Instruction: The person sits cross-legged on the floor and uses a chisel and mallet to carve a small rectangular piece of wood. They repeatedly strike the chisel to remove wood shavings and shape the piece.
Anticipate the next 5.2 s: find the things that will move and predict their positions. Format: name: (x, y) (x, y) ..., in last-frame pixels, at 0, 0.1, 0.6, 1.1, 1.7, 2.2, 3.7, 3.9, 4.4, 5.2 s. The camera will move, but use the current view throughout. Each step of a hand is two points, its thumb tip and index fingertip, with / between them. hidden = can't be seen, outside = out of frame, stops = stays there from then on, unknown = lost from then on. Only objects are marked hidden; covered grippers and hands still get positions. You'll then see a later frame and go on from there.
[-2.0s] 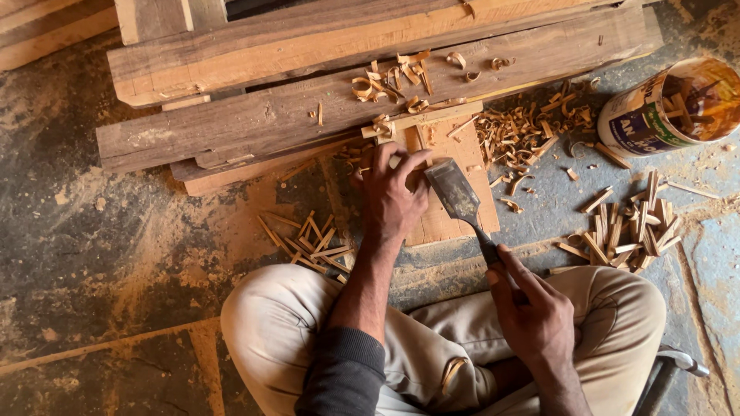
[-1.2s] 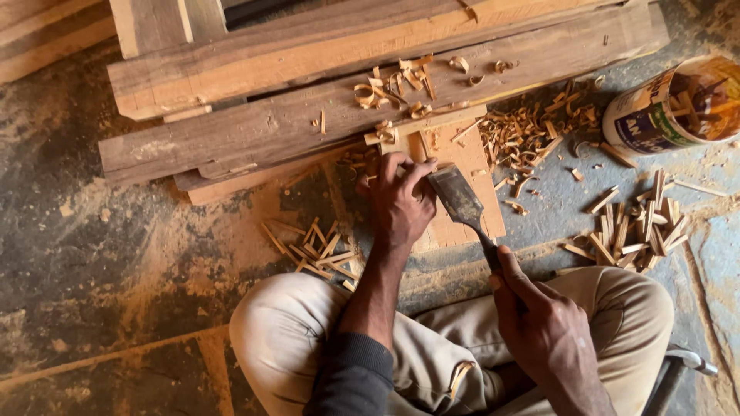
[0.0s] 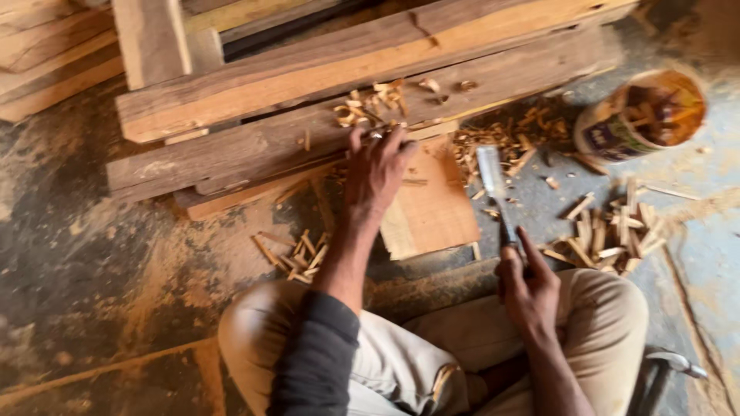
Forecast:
wide steel chisel with dark handle: (501, 206) (497, 206) (503, 199) (504, 201) (501, 201) (502, 202) (448, 237) (448, 235) (443, 238) (430, 204)
thin pale wooden peg: hidden hidden (393, 155) (408, 154) (401, 159) (404, 160) (408, 158) (409, 156) (411, 165) hidden
left hand: (400, 151)/(413, 146) (398, 146)/(406, 141) (374, 187)/(383, 165) (389, 185)/(412, 164) (413, 186)/(407, 174) (407, 187)/(401, 188) (409, 202)/(409, 176) (409, 201)/(411, 175) (410, 200)/(407, 207) (416, 183)/(399, 173)
right hand: (508, 253)/(517, 229) (504, 251)/(515, 227) (506, 243)/(517, 222) (507, 245)/(520, 223) (505, 245)/(520, 224) (505, 245)/(521, 225) (468, 292)/(474, 256) (464, 293)/(471, 255) (450, 290)/(461, 252) (435, 247)/(442, 209)

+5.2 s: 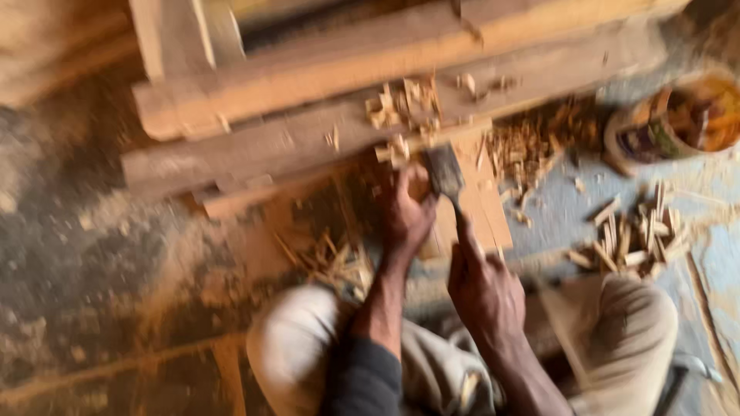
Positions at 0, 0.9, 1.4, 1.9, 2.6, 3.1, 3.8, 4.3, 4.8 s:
wide steel chisel with dark handle: (456, 205) (529, 200) (530, 200) (522, 204) (479, 238) (473, 237) (471, 227) (460, 202) (527, 208)
left hand: (438, 180)/(421, 170) (438, 176)/(428, 173) (437, 176)/(420, 187) (437, 178)/(425, 168) (431, 193)/(428, 160) (435, 182)/(428, 186) (439, 187)/(428, 177) (440, 190)/(437, 180) (443, 181)/(428, 169)
right hand: (459, 249)/(468, 210) (535, 248)/(538, 223) (535, 246)/(539, 222) (531, 255)/(538, 229) (494, 287)/(502, 253) (484, 284)/(489, 245) (479, 277)/(484, 236) (458, 247)/(467, 209) (527, 253)/(519, 232)

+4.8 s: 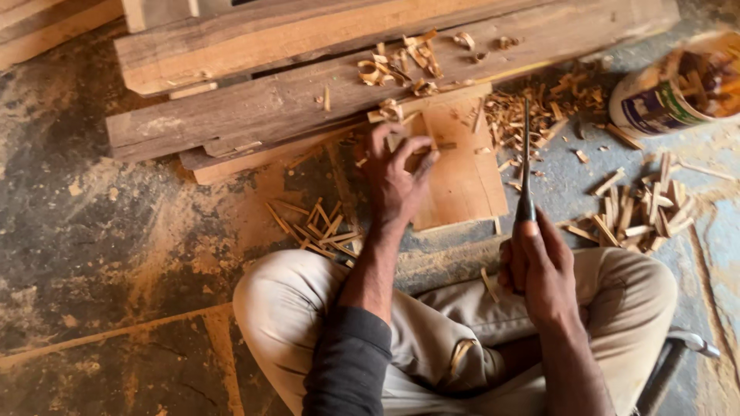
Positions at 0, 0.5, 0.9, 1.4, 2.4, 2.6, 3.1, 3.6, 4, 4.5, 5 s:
wide steel chisel with dark handle: (526, 179) (487, 217) (482, 211) (477, 204) (459, 168) (454, 169) (546, 185) (503, 174) (488, 189) (452, 180) (446, 185)
left hand: (440, 153)/(425, 140) (436, 156)/(431, 137) (431, 164)/(431, 132) (439, 161)/(438, 148) (439, 159)/(440, 147) (438, 156)/(436, 134) (416, 125)/(408, 115) (397, 122)/(398, 115) (352, 192)/(344, 188) (563, 211)/(569, 211) (594, 174)/(588, 169)
right hand: (524, 225)/(517, 205) (508, 277)/(520, 241) (503, 271)/(512, 231) (491, 262)/(501, 225) (462, 218)/(477, 186) (454, 210)/(468, 179) (564, 229)/(541, 214) (523, 220)/(509, 196) (503, 223)/(491, 196) (475, 221)/(467, 204) (468, 221)/(460, 211)

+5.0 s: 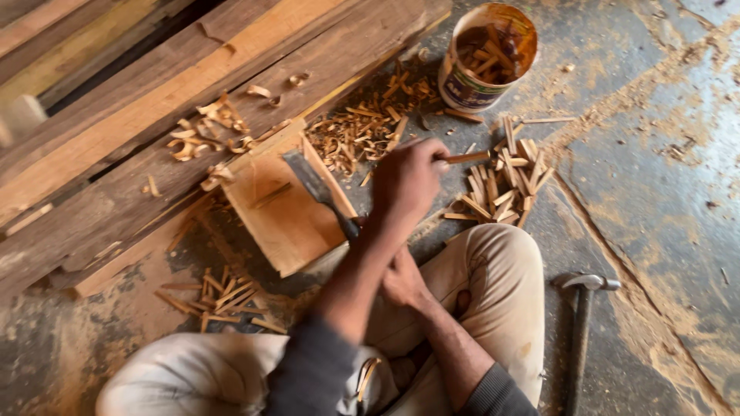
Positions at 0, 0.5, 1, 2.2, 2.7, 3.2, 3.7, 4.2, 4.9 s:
wide steel chisel with dark handle: (333, 208) (355, 197) (364, 194) (365, 196) (359, 219) (348, 226) (341, 222) (337, 219) (337, 227)
thin brown wooden peg: (466, 157) (282, 188) (288, 184) (283, 165) (289, 166) (295, 164) (297, 164) (293, 161) (301, 164)
left hand: (447, 157)/(442, 153) (253, 195)/(257, 187) (261, 181)/(267, 165) (304, 183)/(291, 187) (308, 192)/(287, 166) (312, 192)/(298, 171) (318, 194)/(306, 204) (316, 185)/(281, 186) (322, 188)/(288, 185)
right hand: (363, 235)/(357, 227) (379, 238)/(375, 213) (388, 237)/(386, 211) (387, 236)/(385, 211) (400, 271)/(395, 231) (379, 272)/(373, 235) (359, 267)/(358, 230) (355, 263)/(353, 225) (347, 262)/(347, 222)

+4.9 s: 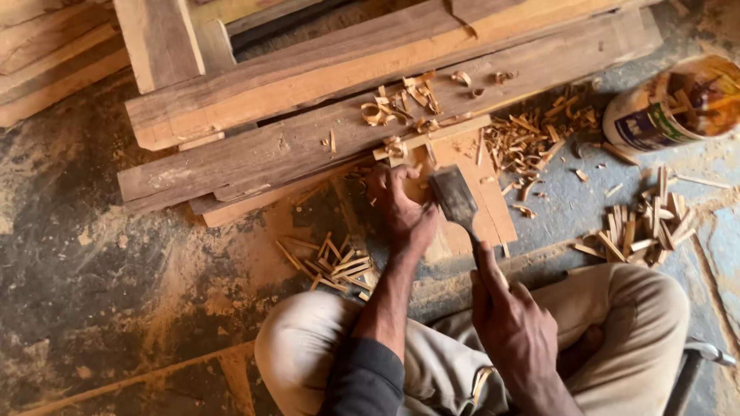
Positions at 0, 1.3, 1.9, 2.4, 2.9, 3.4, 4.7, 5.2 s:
wide steel chisel with dark handle: (469, 230) (525, 205) (518, 202) (502, 211) (487, 228) (485, 229) (462, 200) (460, 195)
left hand: (442, 186)/(413, 174) (436, 173)/(426, 166) (430, 172)/(415, 184) (432, 176)/(422, 159) (431, 186)/(427, 156) (431, 194)/(430, 156) (433, 186)/(440, 179) (433, 177)/(436, 163)
right hand: (472, 266)/(481, 227) (537, 254)/(525, 233) (530, 250)/(516, 227) (515, 270)/(522, 233) (508, 287)/(517, 250) (508, 285)/(514, 249) (475, 252)/(479, 217) (473, 236)/(479, 208)

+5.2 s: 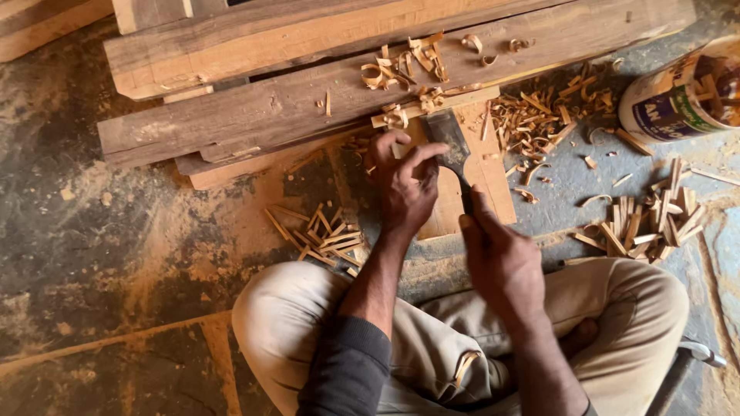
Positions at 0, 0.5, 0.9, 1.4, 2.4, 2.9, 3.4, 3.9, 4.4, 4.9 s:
wide steel chisel with dark handle: (460, 174) (535, 193) (497, 213) (488, 212) (476, 206) (481, 205) (487, 202) (485, 202) (472, 184) (479, 205)
left hand: (435, 155)/(439, 140) (436, 153)/(434, 139) (435, 165)/(439, 145) (438, 159)/(435, 131) (439, 168)/(427, 139) (430, 175)/(430, 125) (430, 157)/(441, 137) (440, 165)/(438, 137) (440, 160)/(436, 144) (434, 164)/(440, 158)
right hand: (471, 219)/(479, 190) (541, 246)/(540, 219) (512, 266)/(527, 233) (506, 266)/(518, 232) (485, 255)/(496, 221) (496, 254)/(504, 218) (504, 252)/(513, 218) (503, 252)/(511, 217) (483, 238)/(493, 204) (493, 259)/(503, 222)

